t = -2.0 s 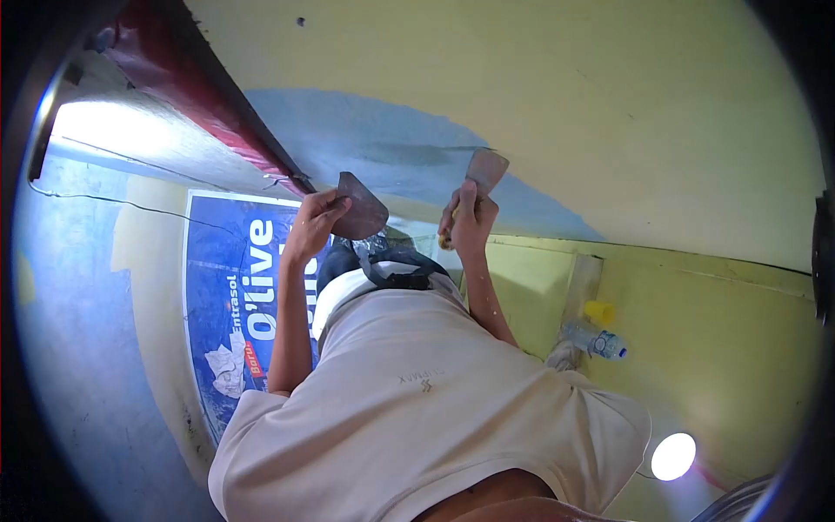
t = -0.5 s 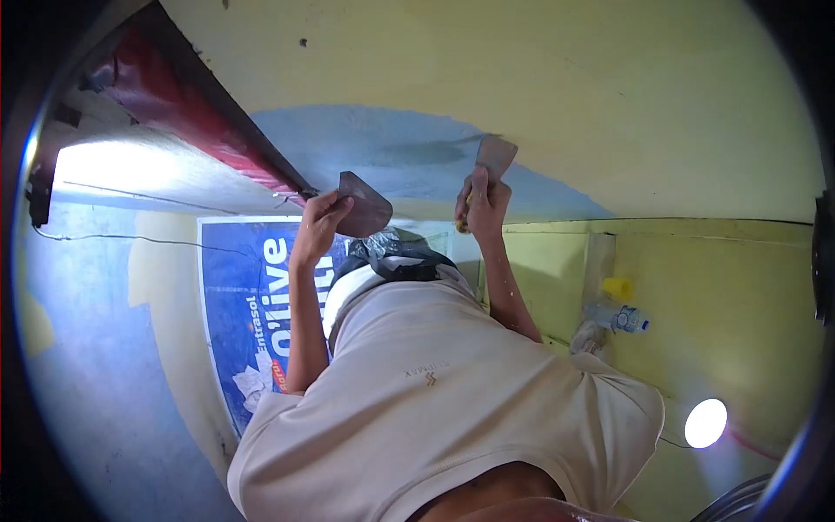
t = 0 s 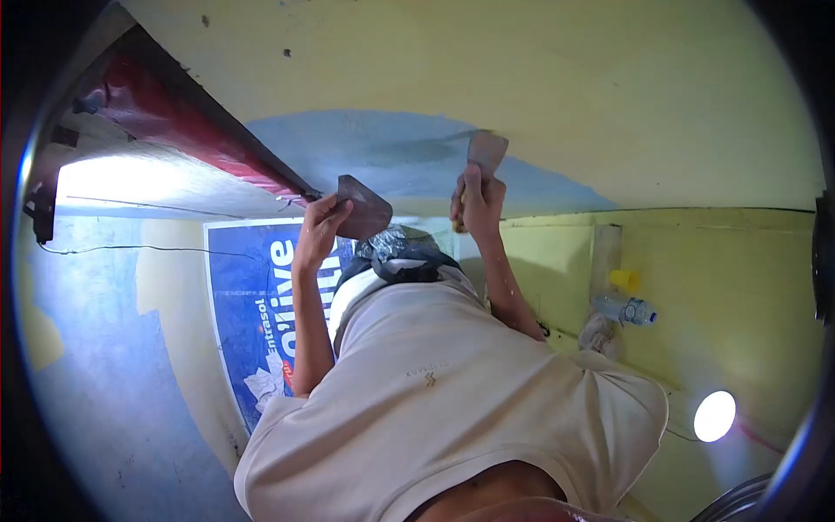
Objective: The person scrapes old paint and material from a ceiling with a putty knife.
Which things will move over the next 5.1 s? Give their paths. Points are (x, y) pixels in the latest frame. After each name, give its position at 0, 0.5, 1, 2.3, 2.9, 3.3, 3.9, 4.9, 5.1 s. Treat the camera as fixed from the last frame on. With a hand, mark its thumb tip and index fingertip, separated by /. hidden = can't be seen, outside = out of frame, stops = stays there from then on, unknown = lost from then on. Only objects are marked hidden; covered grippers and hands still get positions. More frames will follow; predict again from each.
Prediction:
putty knife with yellow handle: (483, 161) (478, 159) (481, 155) (484, 161) (475, 167) (480, 157) (477, 153) (468, 154) (464, 154)
wide dark metal scraper blade: (364, 210) (360, 209) (366, 207) (373, 203) (383, 201) stops
left hand: (350, 202)/(354, 204) (348, 202)/(352, 206) (354, 201)/(361, 200) (358, 198)/(361, 201) (368, 192)/(364, 203) (372, 192)/(364, 206) (369, 202)/(370, 207) (368, 196)/(368, 203) (369, 194)/(368, 203)
right hand: (473, 164)/(459, 191) (464, 163)/(456, 191) (467, 164)/(458, 191) (471, 167)/(463, 195) (466, 172)/(458, 199) (472, 166)/(463, 196) (468, 162)/(458, 194) (453, 162)/(446, 193) (450, 161)/(443, 191)

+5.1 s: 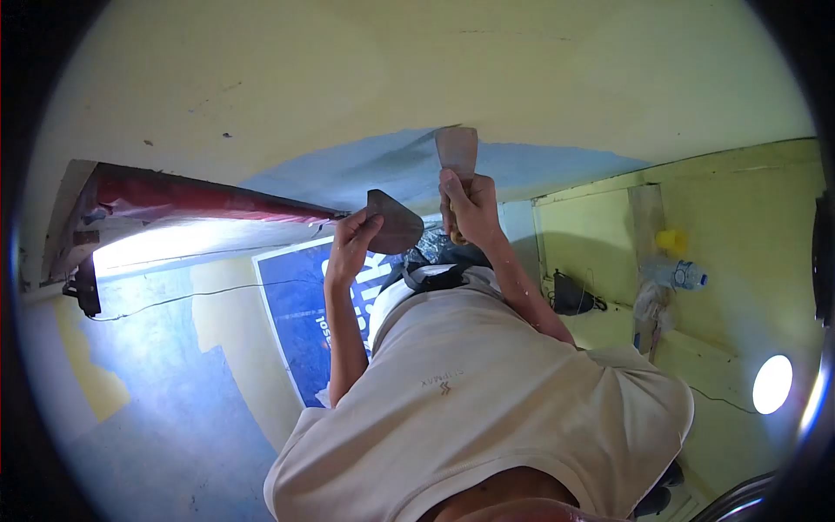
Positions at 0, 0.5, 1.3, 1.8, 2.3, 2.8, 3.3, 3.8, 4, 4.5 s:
putty knife with yellow handle: (457, 158) (460, 161) (468, 152) (468, 161) (466, 157) (456, 157) (471, 154) stops
wide dark metal scraper blade: (395, 223) (391, 225) (389, 225) (391, 225) (374, 231) stops
left hand: (378, 216)/(380, 224) (375, 220)/(381, 222) (375, 224)/(379, 222) (376, 224)/(378, 231) (359, 230)/(368, 229) (360, 232)/(370, 230) (358, 233)/(364, 236) stops
right hand: (443, 170)/(445, 200) (447, 169)/(449, 199) (456, 166)/(453, 196) (454, 172)/(454, 199) (453, 173)/(453, 195) (445, 174)/(445, 200) (458, 169)/(454, 195) stops

